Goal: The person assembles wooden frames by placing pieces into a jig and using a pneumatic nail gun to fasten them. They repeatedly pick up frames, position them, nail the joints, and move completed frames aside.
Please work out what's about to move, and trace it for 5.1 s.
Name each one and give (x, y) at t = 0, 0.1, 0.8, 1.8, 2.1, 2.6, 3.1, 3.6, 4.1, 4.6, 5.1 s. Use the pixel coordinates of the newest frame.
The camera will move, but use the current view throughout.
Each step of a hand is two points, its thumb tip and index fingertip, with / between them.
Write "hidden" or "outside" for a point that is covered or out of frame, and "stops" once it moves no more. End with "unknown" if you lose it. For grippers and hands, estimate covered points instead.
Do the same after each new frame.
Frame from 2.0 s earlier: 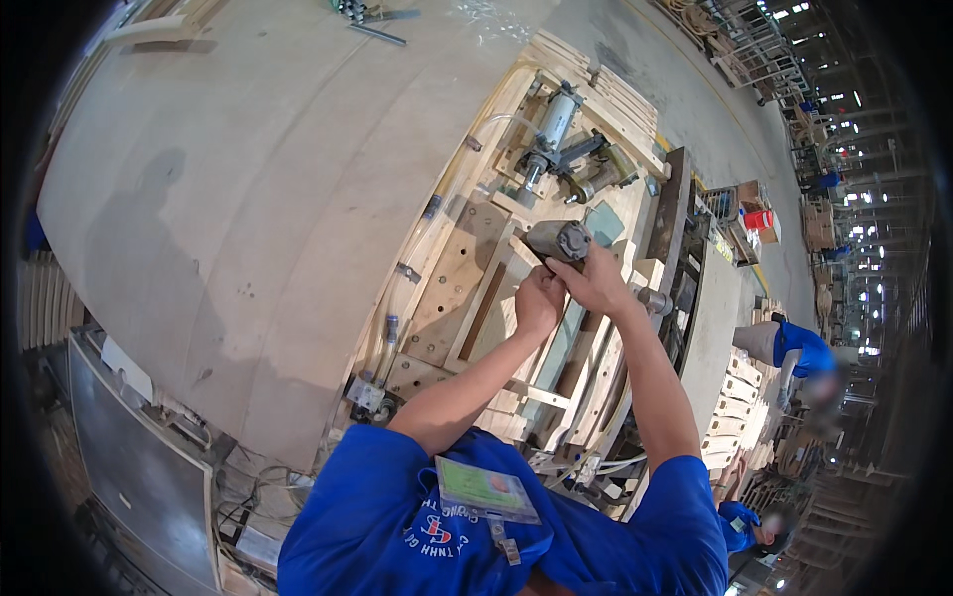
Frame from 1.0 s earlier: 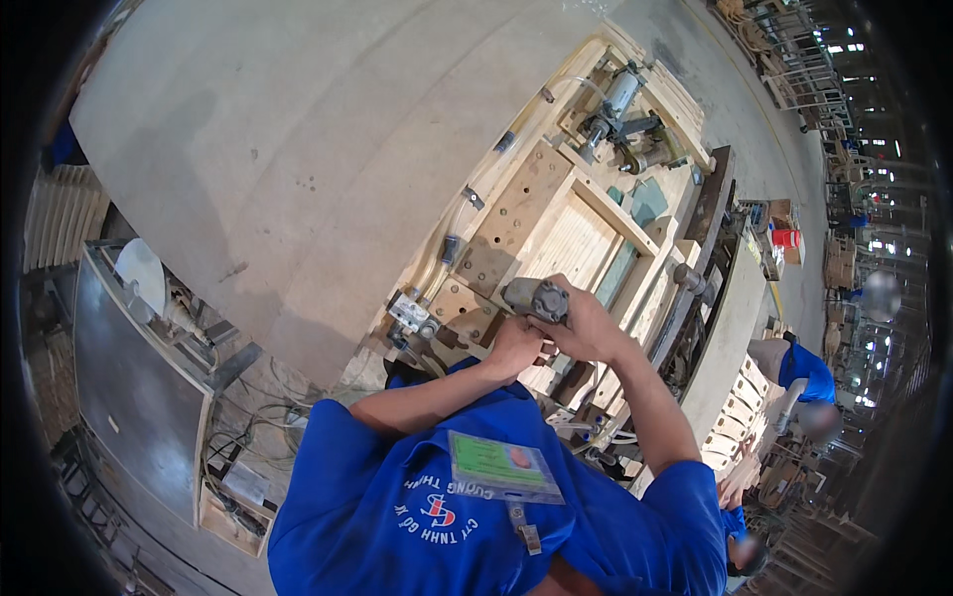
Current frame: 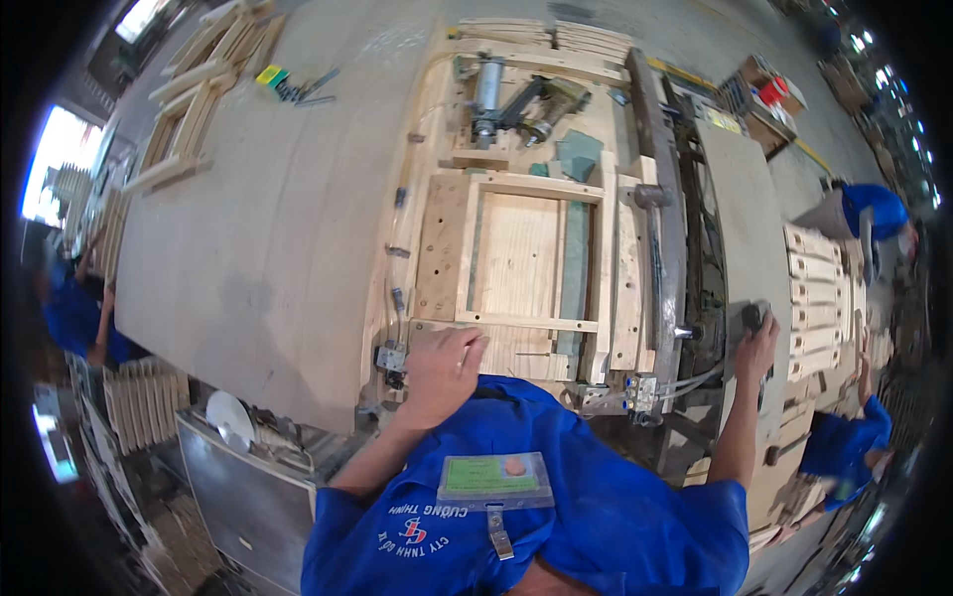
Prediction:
pneumatic nail gun: (758, 331) (753, 305) (752, 333) stops
wooden frame: (539, 256) (539, 256) (529, 254) (260, 308) (163, 329) hidden hidden hidden hidden hidden hidden
wooden frame: hidden hidden (672, 570) (672, 570) (672, 570) (672, 570) (647, 557) (674, 552) (691, 340) (543, 237) (530, 258)
left hand: (496, 343)/(487, 330) (514, 340)/(506, 321) (541, 332)/(537, 317) (302, 322)/(286, 317) (175, 298)/(160, 292) (416, 263)/(413, 247) (601, 336)/(599, 324) (600, 340)/(599, 333) (618, 458)/(641, 437) (530, 322)/(529, 308) (527, 332)/(522, 317)
right hand: (746, 312)/(764, 286) (740, 309)/(758, 283) (645, 393)/(642, 388) (647, 355)/(643, 354) (626, 372)/(625, 368) (613, 442)/(622, 426) (718, 573)/(729, 563) (745, 574)/(751, 567) (769, 394)/(784, 376) (613, 237)/(632, 230) (590, 249)/(610, 240)

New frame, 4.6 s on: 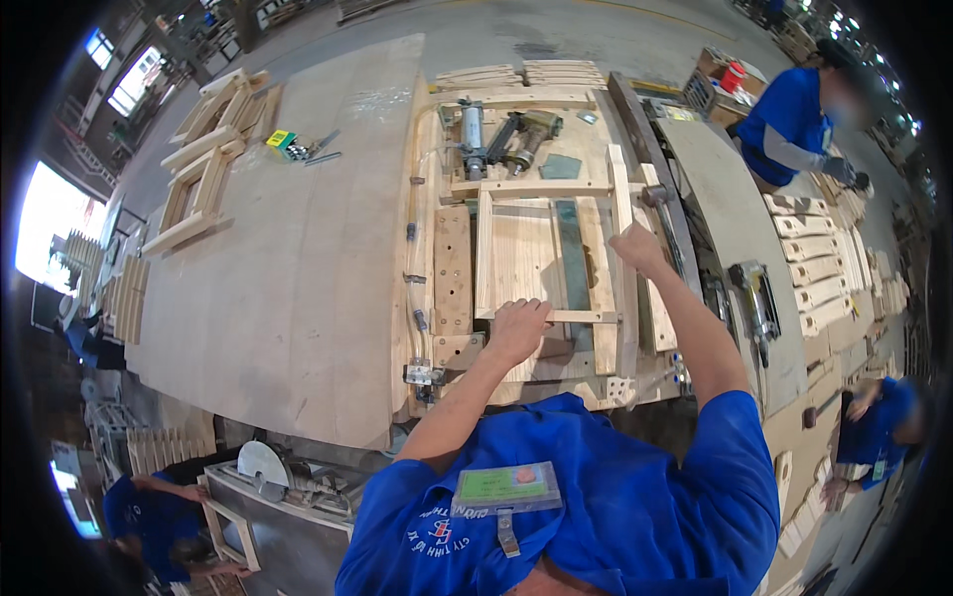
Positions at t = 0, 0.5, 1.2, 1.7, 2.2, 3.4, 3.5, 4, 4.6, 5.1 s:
wooden frame: (554, 253) (546, 273) (548, 264) (543, 270) (542, 272) (538, 270) (545, 269) (543, 269) (533, 263) (551, 272)
metal mallet: (660, 212) (660, 212) (660, 212) (660, 212) (660, 212) (641, 314) (638, 343) (759, 132) (641, 188) (655, 209)
left hand: (552, 326)/(550, 312) (551, 336)/(544, 323) (518, 324)/(519, 312) (561, 302)/(552, 302) (558, 300)/(550, 300) (557, 302)/(550, 303) (561, 302)/(553, 301) (564, 301)/(556, 297) (548, 299)/(542, 298) (588, 309)/(575, 313)
right hand: (618, 239)/(634, 232) (598, 254)/(616, 244) (564, 341)/(569, 319) (691, 346)/(713, 323) (656, 277)/(670, 258) (629, 386)/(628, 391) (625, 392)/(622, 394) (680, 201)/(661, 212) (641, 241)/(647, 246) (697, 286)/(714, 273)

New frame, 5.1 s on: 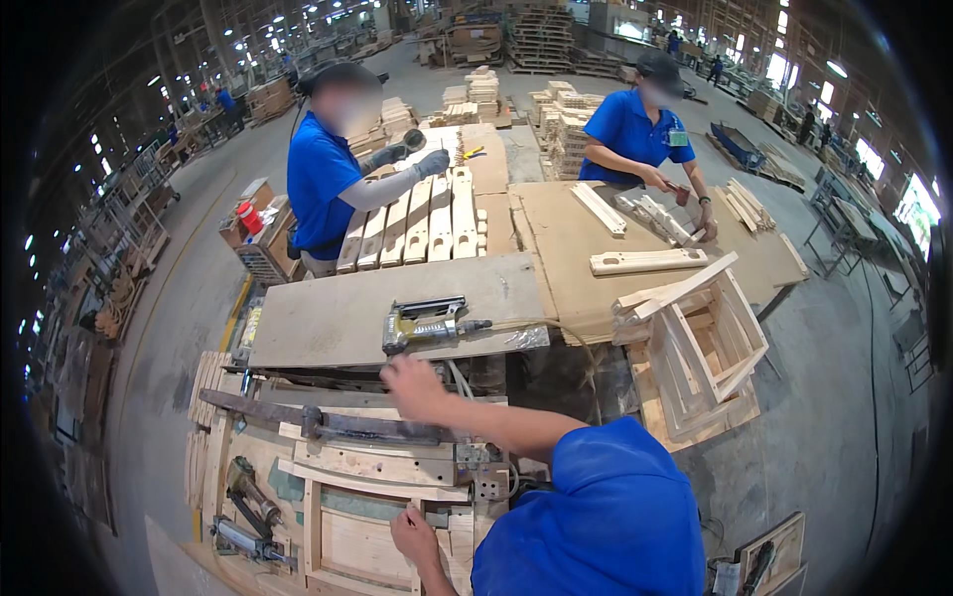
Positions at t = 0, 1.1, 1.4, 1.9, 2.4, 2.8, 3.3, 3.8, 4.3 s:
pneumatic nail gun: (427, 323) (429, 436) (435, 471) (438, 480) (321, 464) (310, 460) (298, 525) (298, 556) (301, 554)
left hand: (408, 506)/(413, 515) (464, 491)/(470, 494) (461, 478)/(482, 490) (468, 480)/(486, 483) (367, 470)/(380, 473) (348, 466)/(361, 468) (328, 501)/(334, 500) (321, 521)/(329, 514) (320, 523)/(327, 515)
right hand: (398, 397)/(387, 375) (440, 448)/(439, 438) (440, 482)/(452, 471) (441, 488)/(448, 477) (327, 470)/(341, 469) (310, 470)/(323, 465) (312, 526)/(313, 513) (315, 553)/(307, 542) (317, 554)/(308, 543)

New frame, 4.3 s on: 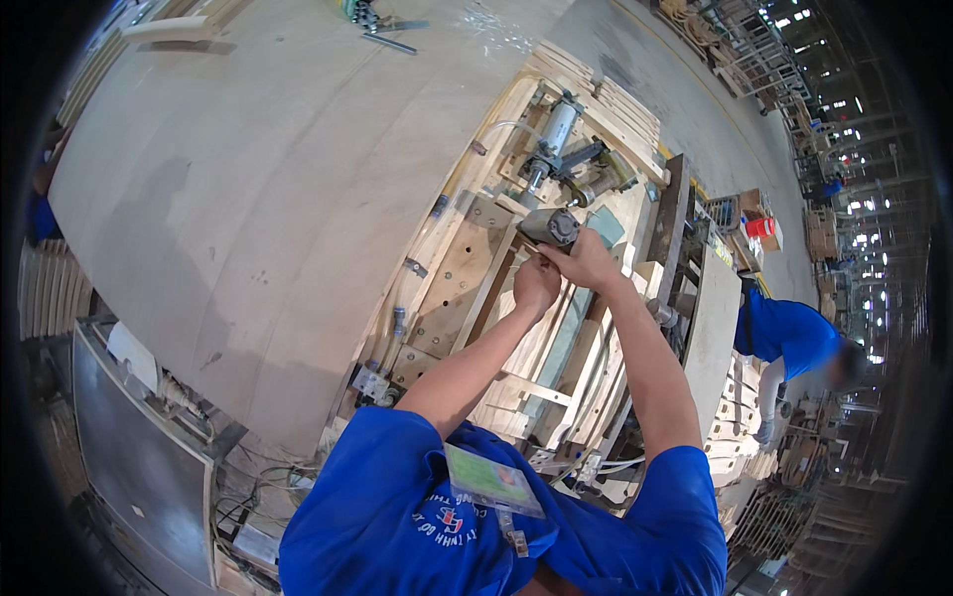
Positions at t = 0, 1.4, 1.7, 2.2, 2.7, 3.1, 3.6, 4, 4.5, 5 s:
pneumatic nail gun: (549, 232) (492, 357) (595, 414) (674, 459) stops
wooden frame: (539, 313) (539, 313) (539, 313) (539, 313) (530, 317) (545, 319) (562, 306) (222, 237) hidden hidden
left hand: (554, 254)/(553, 261) (512, 373)/(522, 381) (485, 398)/(484, 382) (453, 392)/(449, 381) (508, 386)/(506, 368) (517, 386)/(516, 368) (538, 399)/(527, 374) (255, 283)/(235, 266) (304, 163)/(286, 128) (526, 344)/(524, 325)
right hand: (539, 249)/(548, 238) (495, 377)/(495, 344) (585, 422)/(592, 407) (671, 455)/(693, 442) (569, 478)/(571, 469) (587, 475)/(586, 468) (622, 468)/(616, 462) (601, 469)/(597, 463) (567, 526)/(579, 515) outside

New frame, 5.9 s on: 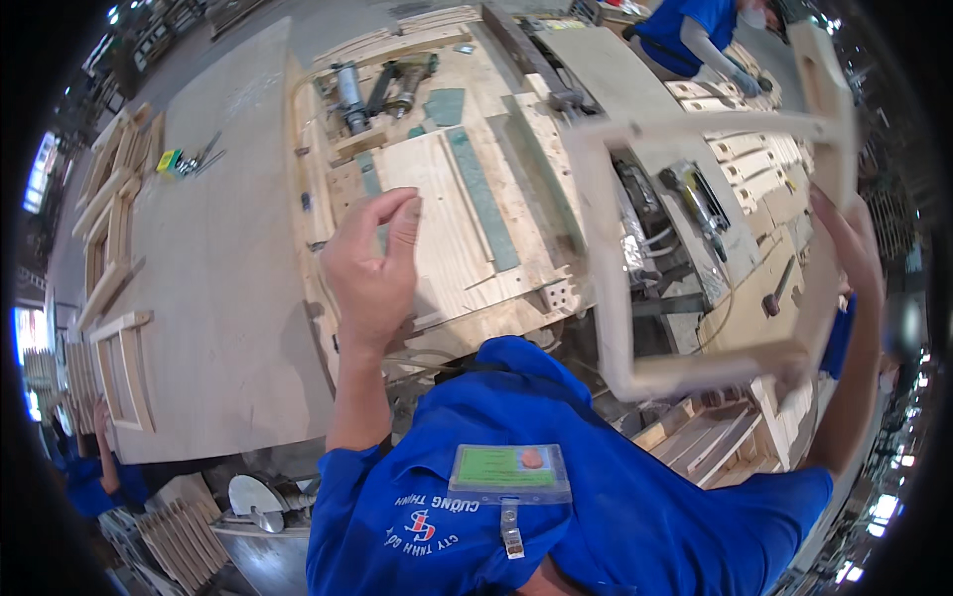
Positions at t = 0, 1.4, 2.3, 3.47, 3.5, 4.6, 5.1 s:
wooden frame: (715, 246) (436, 190) (436, 181) (441, 192) (450, 186) (443, 194) (432, 199)
metal mallet: (572, 113) (572, 113) (572, 113) (548, 116) (559, 113) (555, 228) outside
left hand: (421, 210)/(412, 199) (480, 257)/(470, 246) (426, 274)/(422, 262) (470, 220)/(460, 211) (473, 219)/(464, 210) (476, 218)/(467, 217) (491, 224)/(484, 239)
right hand: (814, 194)/(810, 203) (484, 161)/(512, 153) (485, 268)/(481, 240) (554, 158)/(567, 149) (558, 156)/(569, 151) (572, 275)/(566, 296) (558, 46)/(538, 75)

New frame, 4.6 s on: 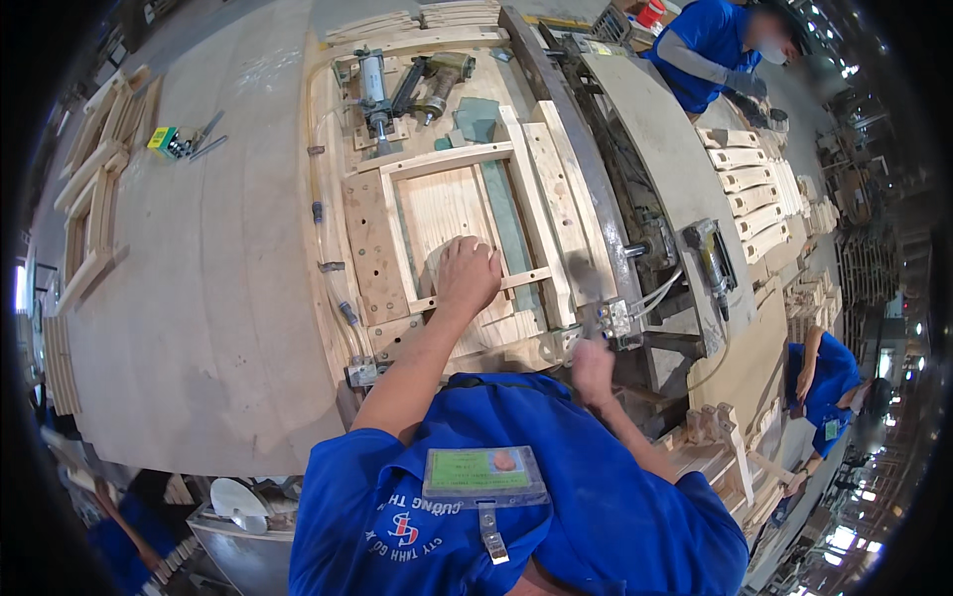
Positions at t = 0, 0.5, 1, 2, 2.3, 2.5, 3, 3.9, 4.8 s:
pneumatic nail gun: (709, 259) (709, 259) (709, 259) (702, 244) (704, 256) (625, 278) (573, 288) (530, 136) (418, 150)
metal mallet: (587, 289) (704, 22) (561, 101) (572, 149) stops
left hand: (496, 254)/(484, 249) (510, 262)/(498, 273) (515, 260)/(501, 271) (508, 263)/(493, 276) (526, 285)/(522, 284) (571, 315)/(562, 324) (565, 312)/(558, 328) (536, 190)/(530, 198) (475, 175)/(476, 181)
right hand: (594, 334)/(583, 349) (642, 117)/(610, 140) (573, 156)/(577, 167) (693, 253)/(708, 228) (691, 254)/(689, 256) (618, 287)/(616, 288) (566, 298)/(571, 291) (521, 151)/(531, 153) (450, 170)/(450, 149)

